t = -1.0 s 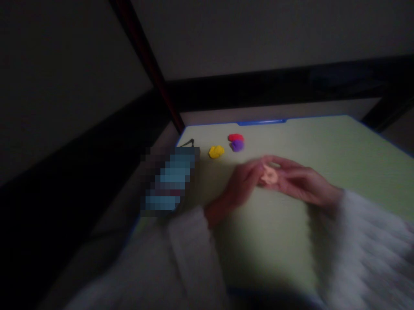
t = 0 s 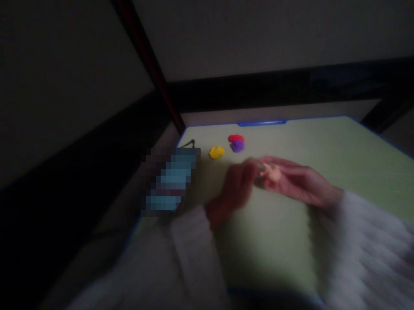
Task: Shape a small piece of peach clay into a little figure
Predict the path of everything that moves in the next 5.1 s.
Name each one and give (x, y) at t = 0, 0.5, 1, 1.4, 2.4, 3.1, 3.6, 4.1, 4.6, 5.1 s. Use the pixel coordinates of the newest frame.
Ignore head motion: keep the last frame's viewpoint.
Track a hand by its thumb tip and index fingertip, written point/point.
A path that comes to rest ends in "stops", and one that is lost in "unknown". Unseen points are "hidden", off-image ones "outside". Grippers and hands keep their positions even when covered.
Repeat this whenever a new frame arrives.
peach clay figure: (272, 174) (273, 178) (267, 166) stops
left hand: (257, 164)/(259, 180) (268, 177)/(273, 171) (252, 160)/(248, 176) (259, 165)/(250, 180) (263, 161)/(265, 161) (261, 161)/(261, 160) (262, 164)/(263, 165) (266, 163)/(270, 163) (267, 164)/(267, 161) (269, 170)/(274, 160)
right hand: (274, 169)/(262, 161) (272, 171)/(262, 168) (271, 170)/(268, 161) (267, 176)/(267, 166) (268, 174)/(266, 160) (268, 173)/(268, 157) (270, 171)/(270, 157) (269, 174)/(270, 155) (271, 173)/(267, 160) (269, 170)/(270, 162)

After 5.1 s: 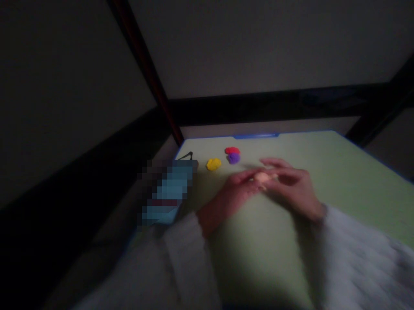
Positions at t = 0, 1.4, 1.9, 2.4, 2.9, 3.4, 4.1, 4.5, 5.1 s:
left hand: (263, 183)/(267, 172) (259, 176)/(261, 175) (256, 182)/(253, 186) (252, 180)/(250, 188) (253, 181)/(254, 185) (249, 184)/(252, 179) (253, 180)/(252, 188) (252, 179)/(252, 190) (245, 171)/(247, 185)
right hand: (263, 183)/(263, 175) (263, 176)/(259, 181) (262, 176)/(262, 182) (261, 177)/(262, 183) (267, 173)/(264, 175) (258, 185)/(255, 177) (262, 177)/(262, 179) (264, 174)/(259, 176) (261, 177)/(259, 180)

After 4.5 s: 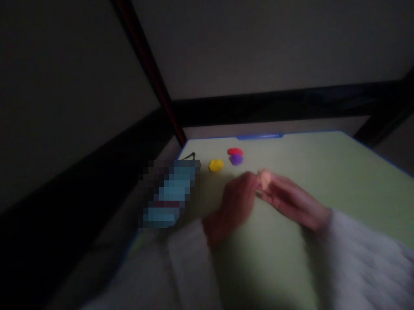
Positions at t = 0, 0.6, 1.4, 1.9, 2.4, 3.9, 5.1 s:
left hand: (256, 181)/(255, 192) (248, 173)/(250, 187) (251, 173)/(252, 187) (249, 170)/(250, 177) (270, 185)/(272, 181) (265, 183)/(263, 176) (265, 184)/(266, 176)
right hand: (267, 176)/(263, 178) (265, 180)/(262, 182) (265, 181)/(263, 182) (270, 177)/(270, 181) (267, 175)/(263, 186) (261, 187)/(263, 179) (262, 187)/(262, 177)

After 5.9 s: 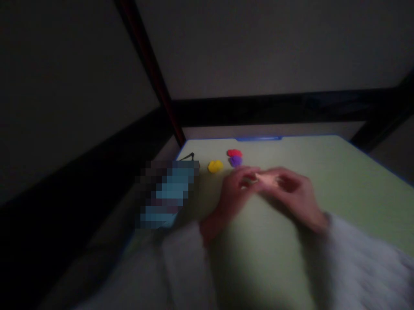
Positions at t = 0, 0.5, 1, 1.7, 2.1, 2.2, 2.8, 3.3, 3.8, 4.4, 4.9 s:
left hand: (264, 184)/(263, 175) (260, 180)/(265, 175) (262, 182)/(267, 179) (256, 178)/(261, 180) (256, 177)/(259, 186) (256, 178)/(260, 188) (257, 179)/(260, 191) (258, 180)/(264, 190) (259, 179)/(262, 176) (263, 184)/(263, 176) (266, 186)/(264, 176)
right hand: (262, 187)/(262, 178) (266, 189)/(269, 167) (267, 184)/(265, 176) (269, 185)/(268, 172) (270, 188)/(265, 179) (270, 188)/(264, 179) (269, 188)/(263, 180) (269, 186)/(265, 182) (271, 182)/(272, 171) (269, 183)/(269, 175) (268, 184)/(268, 178)

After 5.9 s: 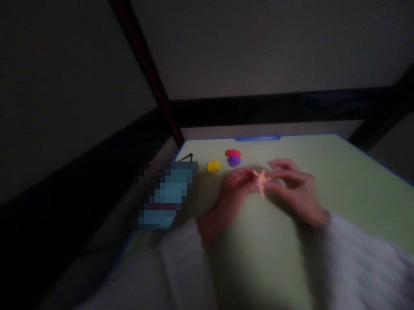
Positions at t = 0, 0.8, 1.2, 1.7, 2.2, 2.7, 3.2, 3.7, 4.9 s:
left hand: (261, 184)/(258, 175) (262, 183)/(266, 179) (261, 185)/(261, 178) (267, 192)/(256, 176) (261, 184)/(256, 172) (264, 183)/(262, 177) (266, 186)/(262, 178) (265, 187)/(260, 176) (266, 192)/(254, 170)
right hand: (266, 184)/(267, 177) (267, 183)/(267, 177) (267, 183)/(268, 177) (267, 183)/(265, 182) (269, 180)/(267, 172) (268, 179)/(267, 181) (265, 182)/(266, 187) (268, 180)/(268, 179) (265, 182)/(263, 176)

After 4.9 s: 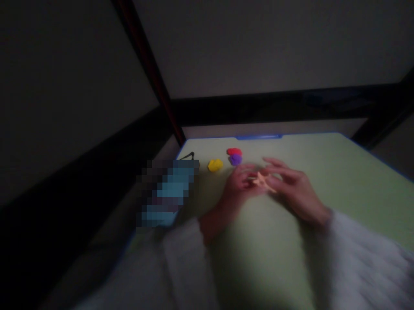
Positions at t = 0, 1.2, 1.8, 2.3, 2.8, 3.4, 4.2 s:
left hand: (267, 190)/(255, 169) (270, 191)/(255, 170) (270, 191)/(263, 173) (269, 190)/(261, 172) (268, 189)/(253, 169) (272, 195)/(257, 170) (269, 192)/(256, 172)
right hand: (266, 180)/(264, 175) (264, 183)/(264, 180) (267, 183)/(264, 179) (269, 181)/(266, 178) (263, 186)/(263, 180) (261, 185)/(260, 186) (260, 188)/(261, 182)

